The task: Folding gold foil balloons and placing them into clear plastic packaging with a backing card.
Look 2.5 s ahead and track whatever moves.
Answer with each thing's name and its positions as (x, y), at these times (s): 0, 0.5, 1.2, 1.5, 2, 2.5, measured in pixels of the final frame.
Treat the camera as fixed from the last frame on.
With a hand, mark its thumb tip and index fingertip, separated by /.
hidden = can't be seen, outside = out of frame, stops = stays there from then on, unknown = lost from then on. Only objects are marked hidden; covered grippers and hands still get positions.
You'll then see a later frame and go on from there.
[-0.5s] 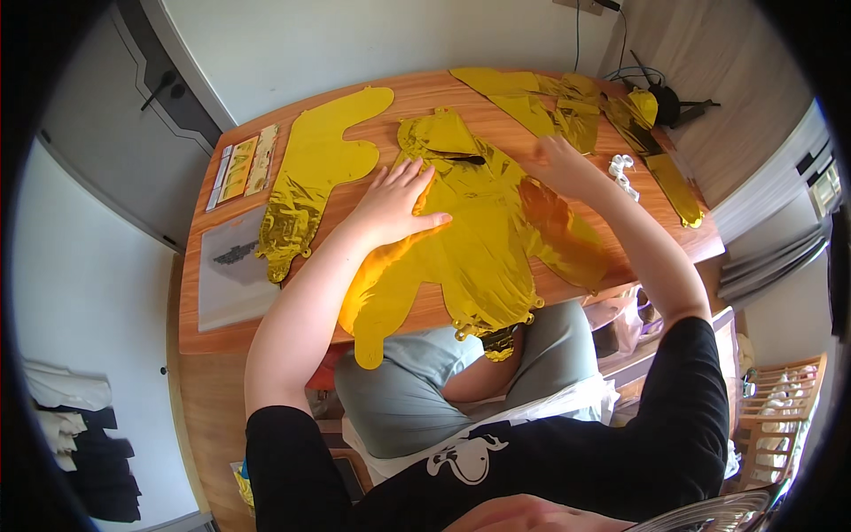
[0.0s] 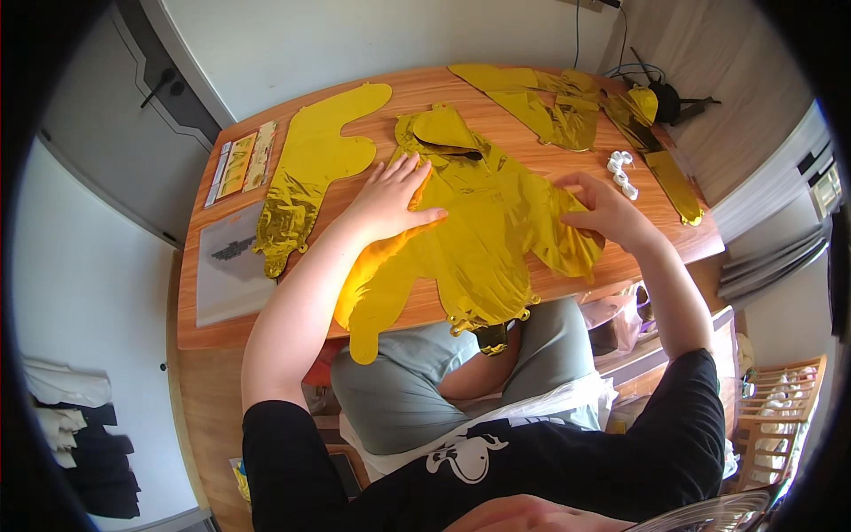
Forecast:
gold foil balloon: (465, 226) (449, 226) (450, 226) (449, 229) stops
right hand: (563, 224)/(556, 191) (476, 231)/(453, 203) (490, 186)/(478, 168) (482, 192)/(476, 171) (466, 210)/(467, 163) (457, 226)/(463, 164)

